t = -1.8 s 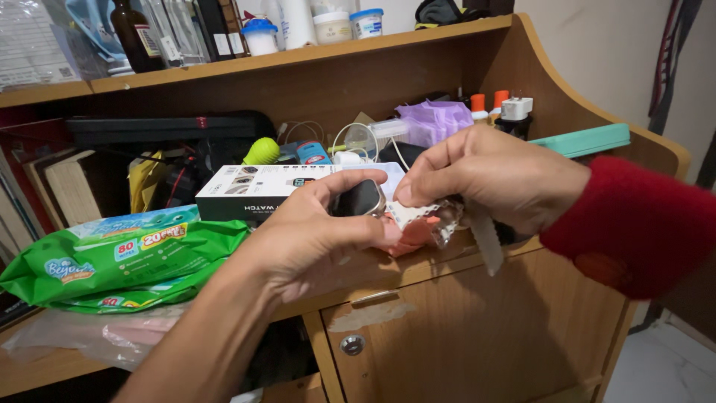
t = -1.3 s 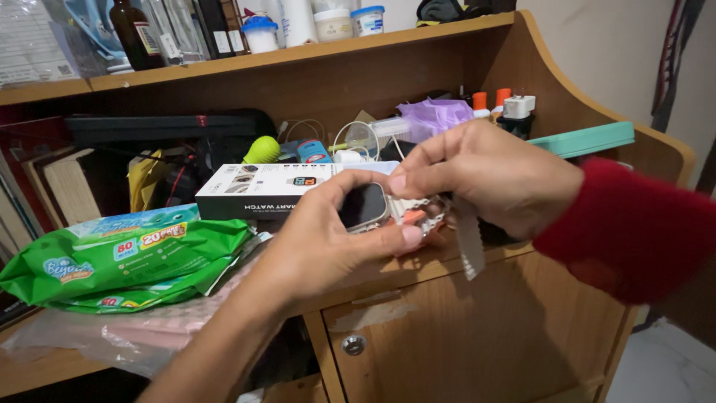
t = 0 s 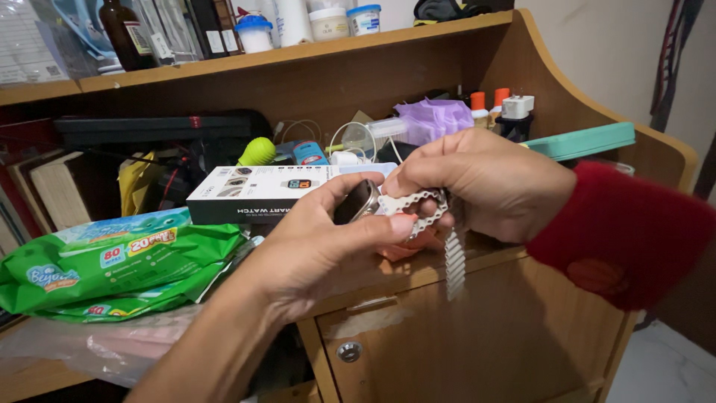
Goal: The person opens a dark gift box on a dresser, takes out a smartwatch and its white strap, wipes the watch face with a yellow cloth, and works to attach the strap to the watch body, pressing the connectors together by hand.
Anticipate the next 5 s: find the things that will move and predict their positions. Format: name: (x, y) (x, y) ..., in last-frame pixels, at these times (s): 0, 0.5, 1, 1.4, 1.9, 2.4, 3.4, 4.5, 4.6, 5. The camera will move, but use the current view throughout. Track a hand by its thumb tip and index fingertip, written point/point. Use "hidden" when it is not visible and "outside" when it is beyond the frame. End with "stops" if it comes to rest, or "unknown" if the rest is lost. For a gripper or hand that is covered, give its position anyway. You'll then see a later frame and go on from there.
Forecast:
smartwatch body: (358, 203) (351, 204) (351, 212) (353, 216) (350, 205) (352, 181) (353, 169) (340, 185) (340, 188) (341, 196)
white strap half with buckle: (416, 201) (407, 205) (403, 213) (404, 215) (401, 208) (415, 207) (423, 191) (409, 187) (409, 189) (404, 193)
long white ribbed strap half: (454, 257) (436, 260) (431, 263) (431, 264) (430, 262) (476, 242) (472, 245) (431, 263) (431, 264) (425, 269)
left hand: (402, 222)/(399, 186) (395, 221)/(381, 187) (398, 226)/(381, 200) (396, 229)/(383, 206) (395, 223)/(380, 194) (395, 229)/(368, 153) (410, 211)/(376, 142) (389, 203)/(363, 161) (390, 203)/(362, 163) (389, 207)/(364, 174)
right hand: (397, 182)/(394, 194) (392, 182)/(384, 193) (390, 189)/(381, 197) (389, 191)/(382, 200) (387, 185)/(382, 201) (401, 189)/(401, 207) (411, 164)/(417, 187) (389, 164)/(390, 181) (389, 166)/(391, 184) (383, 167)/(389, 190)

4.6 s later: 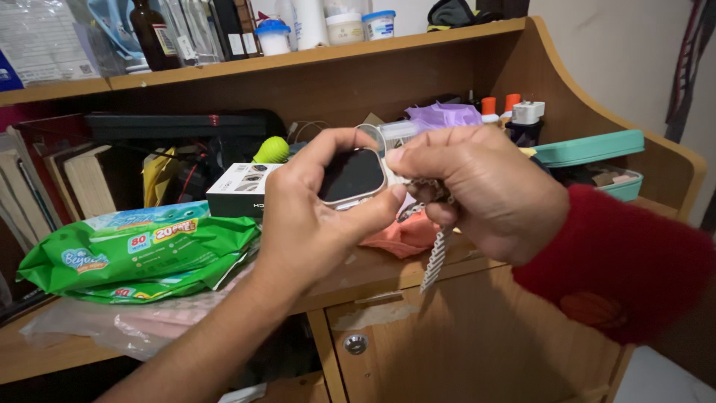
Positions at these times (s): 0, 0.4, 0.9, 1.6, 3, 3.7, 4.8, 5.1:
smartwatch body: (352, 177) (353, 185) (356, 188) (344, 183) (343, 186) (359, 178) (344, 160) (352, 158)
white strap half with buckle: (416, 181) (412, 185) (414, 180) (403, 182) (391, 189) (412, 176) (344, 136) (327, 127)
long white ribbed strap half: (435, 253) (429, 258) (436, 248) (422, 252) (407, 255) (452, 228) (433, 205) (428, 219)
left hand: (399, 193)/(373, 155) (397, 196)/(374, 165) (391, 207)/(372, 159) (378, 193)/(354, 158) (373, 191)/(349, 163) (388, 196)/(363, 151) (345, 157)/(352, 150) (361, 164)/(340, 140)
right hand: (399, 159)/(400, 176) (393, 160)/(398, 182) (390, 153)/(387, 170) (386, 167)/(387, 190) (380, 167)/(379, 184) (388, 152)/(389, 169) (415, 136)/(401, 119) (403, 155)/(389, 161)

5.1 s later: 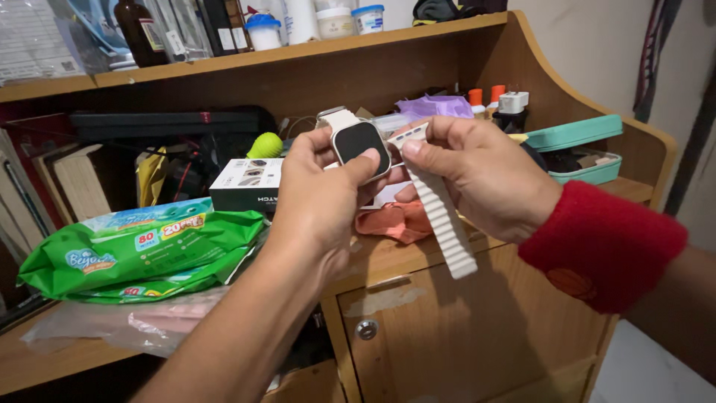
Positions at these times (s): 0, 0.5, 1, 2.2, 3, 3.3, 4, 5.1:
smartwatch body: (361, 148) (365, 155) (368, 143) (439, 140) (471, 148) (489, 150) (510, 128) (482, 140)
white strap half with buckle: (337, 118) (329, 140) (302, 135) hidden hidden hidden (433, 127) (407, 181)
long white ribbed strap half: (437, 204) (397, 155) (443, 206) (597, 206) (612, 240) (625, 234) (630, 227) (565, 176)
left hand: (372, 153)/(347, 131) (338, 138)/(350, 137) (330, 138)/(353, 121) (409, 140)/(427, 125) (449, 128)/(482, 123) (467, 125)/(509, 128) (492, 111)/(505, 100) (467, 118)/(485, 114)
right hand: (412, 143)/(397, 150) (354, 186)/(364, 151) (360, 169)/(364, 138) (561, 132)/(538, 159) (546, 170)/(528, 197) (544, 171)/(536, 198) (556, 158)/(557, 180) (541, 199)/(548, 176)

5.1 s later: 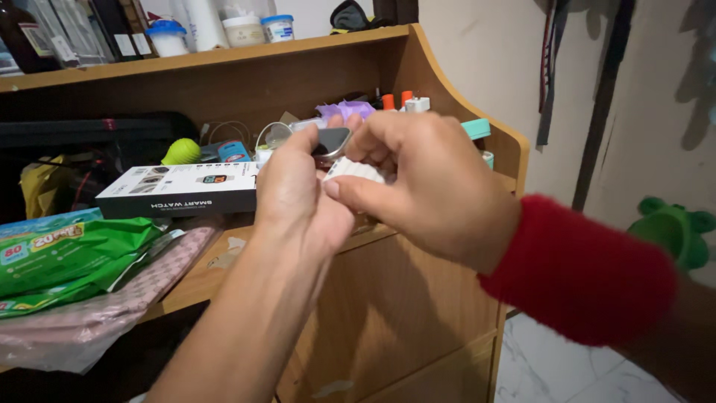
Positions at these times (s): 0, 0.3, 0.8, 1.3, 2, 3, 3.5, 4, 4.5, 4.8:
smartwatch body: (330, 142) (337, 146) (329, 153) (333, 169) (342, 157) (334, 180) (332, 190) (342, 184) (343, 201) (336, 199)
white strap half with buckle: (258, 182) (256, 194) (253, 170) (269, 175) (280, 142) hidden hidden (295, 175) (289, 173) (285, 172)
long white ribbed strap half: (360, 171) (364, 168) (352, 178) (427, 230) (438, 236) (427, 205) (421, 215) (417, 235) (408, 235) (411, 238)
left hand: (311, 123)/(332, 120) (320, 134)/(334, 127) (313, 143)/(325, 135) (308, 151)/(323, 146) (318, 131)/(314, 123) (306, 148)/(328, 147) (307, 157)/(329, 160) (322, 159)/(331, 172) (366, 216)/(367, 194) (333, 160)/(351, 175)
right hand: (337, 191)/(353, 171) (338, 180)/(348, 170) (328, 194)/(338, 182) (345, 206)/(356, 195) (365, 192)/(365, 205) (370, 140)/(369, 163) (342, 160)/(368, 186) (356, 159)/(367, 185) (358, 167)/(350, 185) (363, 168)/(348, 190)

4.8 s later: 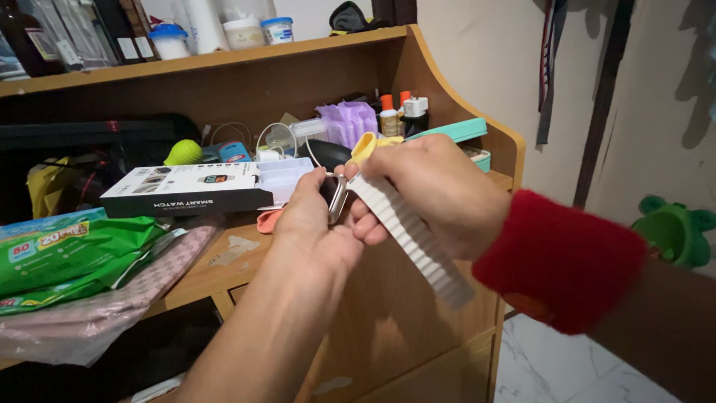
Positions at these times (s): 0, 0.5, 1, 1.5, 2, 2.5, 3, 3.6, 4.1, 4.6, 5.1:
smartwatch body: (336, 197) (333, 173) (331, 184) (334, 188) (330, 188) (324, 185) (317, 171) (323, 178) (330, 174) (330, 178) (320, 183)
white strap half with buckle: (286, 171) (279, 169) (276, 187) (279, 190) (276, 178) (260, 183) (265, 171) (239, 191) (244, 165) (255, 172) (243, 184)
long white ribbed strap half: (408, 234) (419, 249) (424, 273) (395, 255) (392, 278) (347, 192) (343, 179) (377, 167) (407, 218) (421, 233) (348, 203)
left hand: (333, 158)/(350, 173) (320, 140)/(331, 162) (307, 159)/(311, 175) (312, 166)/(354, 171) (317, 162)/(322, 178) (295, 158)/(297, 175) (293, 146)/(303, 160) (291, 139)/(312, 140) (305, 155)/(306, 136) (297, 151)/(308, 138) (284, 152)/(294, 146)
right hand: (361, 166)/(348, 188) (370, 152)/(355, 175) (359, 164)/(345, 186) (374, 176)/(359, 200) (368, 174)/(344, 181) (349, 167)/(334, 180) (344, 157)/(332, 180) (357, 177)/(351, 163) (368, 174)/(364, 198) (361, 192)/(356, 197) (356, 226)/(351, 184)

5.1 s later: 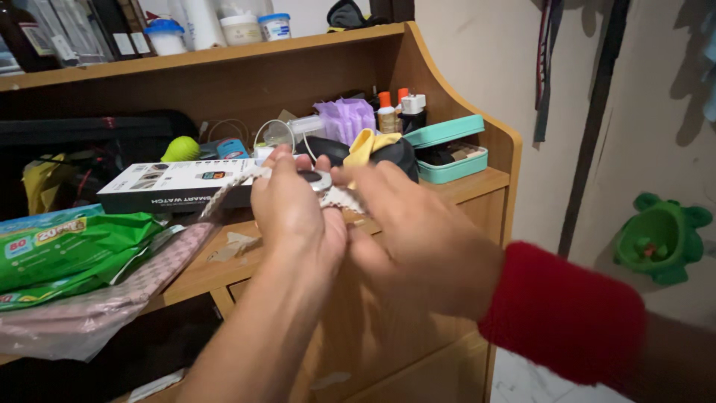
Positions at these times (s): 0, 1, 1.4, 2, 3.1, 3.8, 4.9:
smartwatch body: (315, 180) (344, 180) (346, 188) (348, 185) (326, 190) (324, 184) (310, 181)
white strap half with buckle: (237, 181) (260, 186) (270, 188) hidden hidden (251, 182) (220, 167)
long white ribbed strap half: (343, 200) (436, 225) (428, 215) (426, 224) (434, 242) (431, 244) (422, 280)
left hand: (278, 149)/(289, 143) (334, 163)/(351, 154) (320, 170)/(340, 159) (342, 167)/(347, 176) (289, 168)/(309, 169) (289, 157)/(302, 157) (256, 152)/(282, 163)
right hand: (352, 224)/(346, 180) (391, 167)/(377, 184) (400, 159)/(380, 174) (377, 163)/(362, 172) (364, 201)/(357, 235) (351, 201)/(364, 231) (336, 205)/(345, 239)

